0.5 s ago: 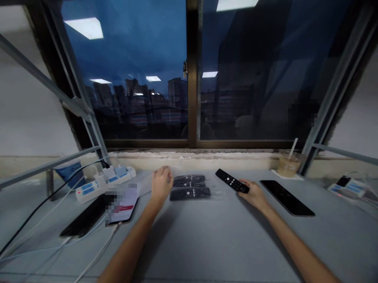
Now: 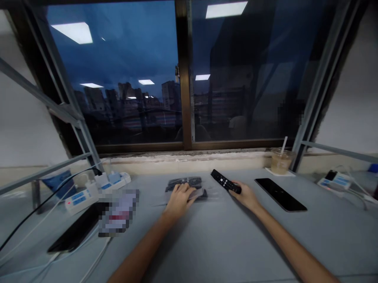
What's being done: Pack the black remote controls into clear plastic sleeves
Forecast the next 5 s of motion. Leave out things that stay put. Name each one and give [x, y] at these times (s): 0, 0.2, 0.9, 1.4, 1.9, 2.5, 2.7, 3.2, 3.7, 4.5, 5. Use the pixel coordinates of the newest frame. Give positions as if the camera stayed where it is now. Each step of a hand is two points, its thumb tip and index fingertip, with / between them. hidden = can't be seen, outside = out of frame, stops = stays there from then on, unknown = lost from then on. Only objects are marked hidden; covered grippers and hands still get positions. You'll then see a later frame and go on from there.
black remote control: [226, 182] [226, 181] [215, 173] [222, 171] [216, 174] [218, 186] [218, 188] [216, 190] [213, 194] [205, 184] [192, 199]
clear plastic sleeve: [174, 197] [180, 192] [172, 188] [167, 184] [172, 187] [177, 190] [174, 192] [172, 191] [175, 199] [196, 186] [200, 199]
left hand: [191, 196]/[196, 191] [185, 191]/[190, 190] [184, 189]/[187, 188] [177, 188]/[184, 187] [180, 191]/[187, 185] [188, 194]/[195, 188] [191, 198]/[198, 190] [195, 200]/[199, 192] [199, 202]/[198, 195] [187, 194]/[191, 180] [202, 207]/[203, 188]
right hand: [231, 190]/[229, 183] [232, 182]/[230, 179] [235, 183]/[219, 182] [237, 181]/[224, 181] [228, 180]/[226, 174] [235, 176]/[234, 176] [235, 177]/[232, 177] [231, 177]/[230, 178] [217, 188]/[222, 187] [226, 176]/[213, 177] [212, 196]/[207, 189]

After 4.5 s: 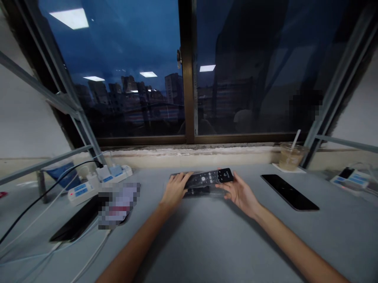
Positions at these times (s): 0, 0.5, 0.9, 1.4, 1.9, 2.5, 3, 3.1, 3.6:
black remote control: [208, 178] [194, 193] [189, 200] [190, 207] [189, 204] [188, 204] [189, 198] stops
clear plastic sleeve: [198, 181] [202, 194] [199, 198] [200, 205] [197, 203] [196, 202] [196, 197] stops
left hand: [189, 189]/[193, 175] [204, 203]/[205, 183] [207, 204]/[206, 187] [213, 216]/[210, 194] [211, 214]/[201, 182] [209, 210]/[203, 187] [203, 195]/[201, 182] [191, 184]/[191, 175] [165, 183]/[166, 179]
right hand: [231, 171]/[217, 172] [214, 192]/[209, 184] [216, 189]/[213, 180] [218, 190]/[216, 189] [212, 211]/[209, 198] [211, 207]/[205, 194] [212, 199]/[207, 189] [218, 189]/[214, 184] [228, 189]/[228, 180]

